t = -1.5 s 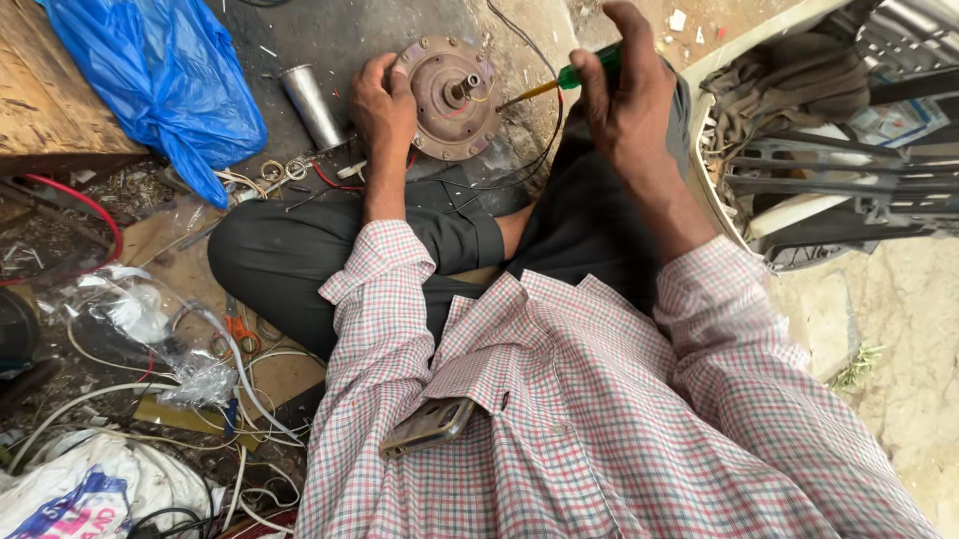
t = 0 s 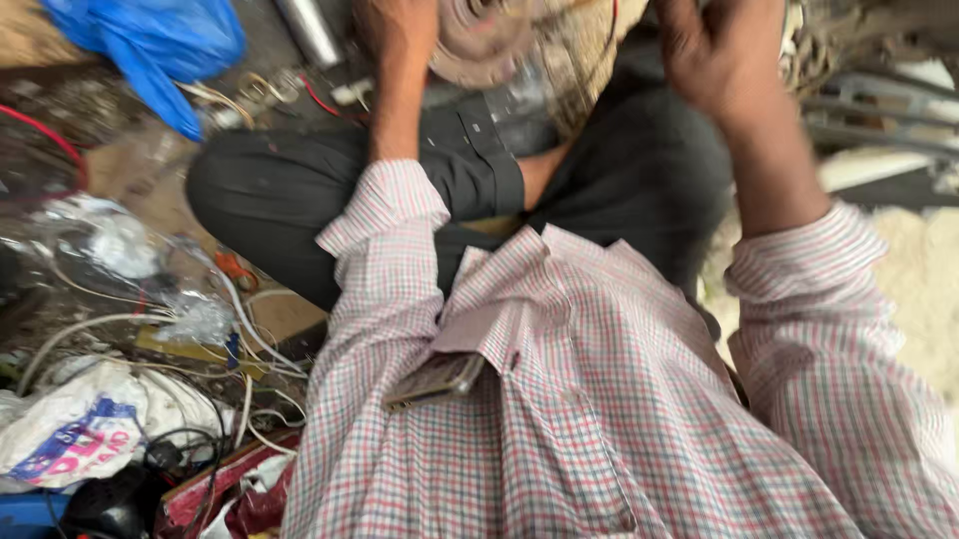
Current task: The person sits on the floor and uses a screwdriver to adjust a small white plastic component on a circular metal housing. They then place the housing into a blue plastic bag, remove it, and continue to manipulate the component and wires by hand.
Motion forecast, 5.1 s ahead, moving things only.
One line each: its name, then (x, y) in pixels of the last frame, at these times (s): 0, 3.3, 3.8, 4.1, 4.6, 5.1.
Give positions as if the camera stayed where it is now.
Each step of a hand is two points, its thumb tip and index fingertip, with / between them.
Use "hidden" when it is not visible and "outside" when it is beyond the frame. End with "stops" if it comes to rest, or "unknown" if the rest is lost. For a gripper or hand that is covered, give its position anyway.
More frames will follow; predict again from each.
round metal motor housing with shaft: hidden outside outside outside (481, 9) (534, 227)
small white plastic ring connector: (352, 93) (352, 93) (352, 93) (386, 73) (351, 45) (449, 216)

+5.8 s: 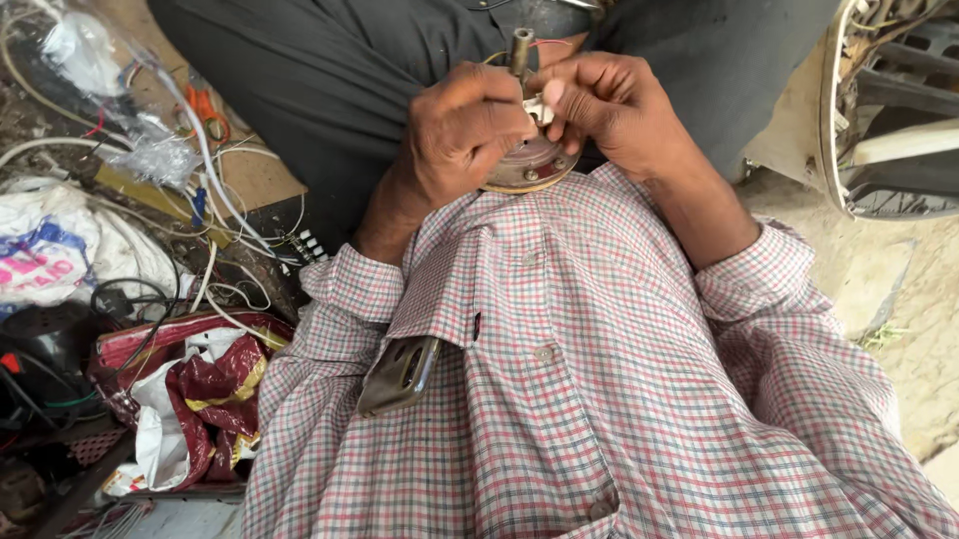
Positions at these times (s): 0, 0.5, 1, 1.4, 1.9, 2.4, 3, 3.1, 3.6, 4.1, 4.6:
round metal motor housing with shaft: (527, 150) (525, 146) (526, 150) (527, 149) (527, 149) (527, 140) (528, 131) (526, 128) (512, 118) (499, 121) (500, 125)
green and yellow screwdriver: outside outside outside outside outside outside outside outside outside (464, 75) (426, 215)
small white plastic ring connector: (536, 111) (530, 92) (527, 91) (521, 83) (522, 82) (522, 90) (512, 61) (508, 60) (516, 62) (505, 68) (507, 70)
left hand: (530, 126)/(520, 120) (541, 122)/(525, 109) (541, 126)/(524, 111) (535, 113)/(529, 101) (526, 107)/(517, 97) (520, 102)/(511, 84) (516, 76)/(505, 46) (520, 72)/(507, 41) (471, 19)/outside unknown
right hand: (548, 92)/(537, 88) (549, 115)/(543, 91) (543, 118)/(544, 95) (546, 112)/(546, 86) (536, 116)/(541, 91) (528, 112)/(536, 87) (535, 82)/(540, 45) (535, 83)/(540, 41) (521, 88)/(526, 46) (511, 86)/(524, 44) (509, 95)/(518, 48)

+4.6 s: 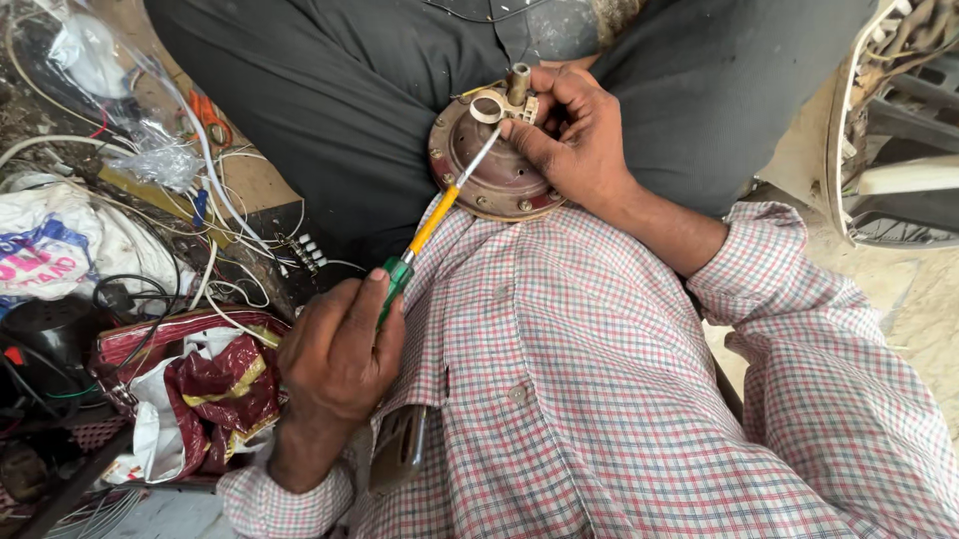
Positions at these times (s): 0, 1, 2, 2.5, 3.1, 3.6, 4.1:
round metal motor housing with shaft: (494, 156) (502, 159) (509, 162) (509, 169) (511, 171) (508, 163) (513, 154)
green and yellow screwdriver: (415, 249) (465, 249) (550, 283) (556, 286) (525, 285) (514, 266) (492, 272)
left hand: (395, 295)/(377, 268) (422, 293)/(401, 267) (485, 306)/(458, 252) (484, 298)/(471, 278) (450, 294)/(438, 247) (452, 280)/(444, 236) (455, 267)/(446, 227)
right hand: (504, 128)/(515, 82) (510, 129)/(521, 81) (512, 128)/(526, 88) (514, 128)/(527, 90) (513, 128)/(528, 89) (526, 125)/(534, 84) (528, 120)/(535, 79)

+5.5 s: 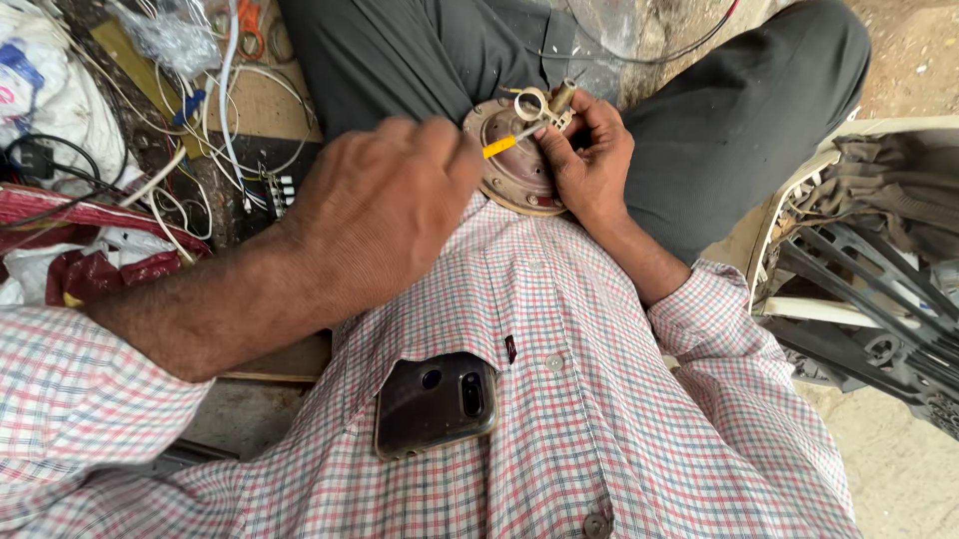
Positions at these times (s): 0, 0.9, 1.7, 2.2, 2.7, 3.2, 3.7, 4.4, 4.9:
round metal motor housing with shaft: (520, 153) (524, 159) (546, 157) (558, 164) (547, 152) (519, 154) stops
green and yellow screwdriver: (489, 151) (495, 146) (506, 132) (500, 137) (493, 142) (459, 180) (457, 179) (445, 174) (441, 179)
small white plastic ring connector: (541, 109) (544, 110) (551, 101) (557, 99) (550, 97) (543, 106) stops
left hand: (451, 180)/(449, 155) (478, 180)/(453, 169) (458, 167)/(442, 166) (464, 157)/(447, 138) (469, 193)/(461, 182) (431, 223)/(427, 177) (430, 218)/(429, 177) (397, 202)/(431, 178) (400, 208)/(426, 179)

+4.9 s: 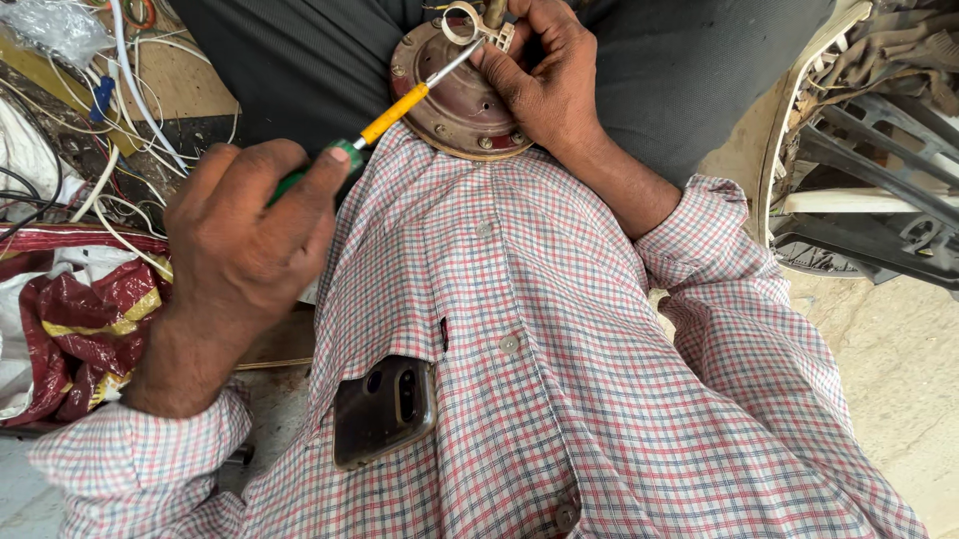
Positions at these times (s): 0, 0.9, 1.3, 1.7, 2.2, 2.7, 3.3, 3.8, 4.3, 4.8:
green and yellow screwdriver: (361, 142) (392, 128) (403, 114) (396, 125) (375, 137) (384, 152) (396, 148) (407, 143) (373, 154) (381, 157)
small white plastic ring connector: (477, 28) (467, 32) (468, 31) (469, 30) (468, 32) (470, 32) (461, 32) stops
left hand: (326, 184)/(338, 149) (395, 187)/(397, 146) (381, 164)/(377, 117) (363, 185)/(373, 130) (341, 185)/(324, 159) (370, 203)/(341, 159) (370, 193)/(363, 149) (409, 200)/(401, 153) (358, 202)/(326, 157) (375, 209)/(335, 170)
right hand: (476, 47)/(494, 16) (470, 50)/(487, 2) (471, 51)/(486, 7) (489, 50)/outside (475, 65)/(487, 2) (467, 54)/(484, 12) (452, 47)/(474, 22) (464, 58)/(478, 5) (458, 55)/(477, 2) (461, 50)/outside

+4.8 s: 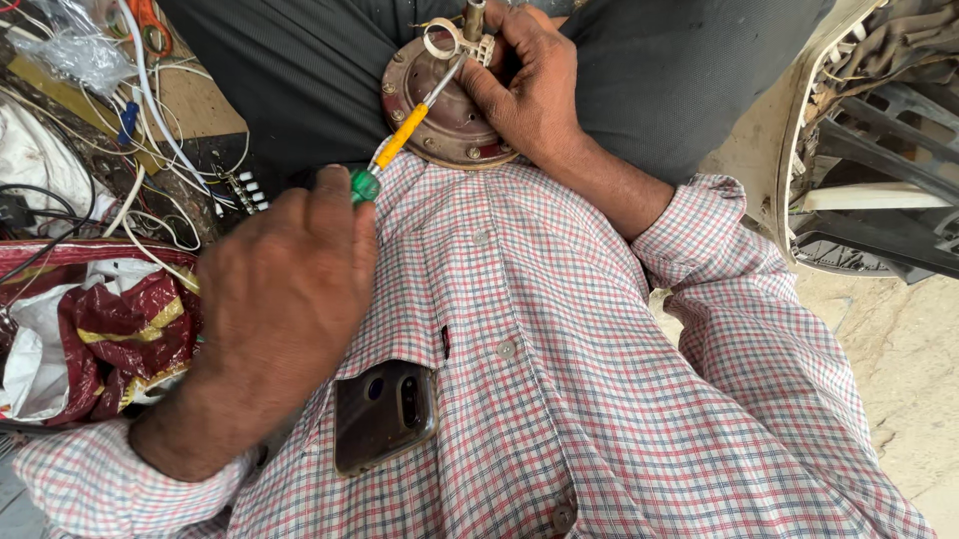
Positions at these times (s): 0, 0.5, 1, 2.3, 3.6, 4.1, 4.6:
round metal motor housing with shaft: (450, 100) (444, 102) (446, 96) (469, 51) hidden hidden hidden
green and yellow screwdriver: (376, 165) (388, 149) (397, 110) outside outside stops
small white plastic ring connector: (457, 42) (451, 42) (454, 37) (474, 31) hidden hidden hidden
left hand: (372, 216)/(333, 178) (378, 197)/(346, 153) (385, 177)/(369, 170) outside outside outside outside
right hand: (461, 59)/(477, 8) (454, 61)/(469, 19) (463, 63)/(475, 3) (490, 34)/outside unknown

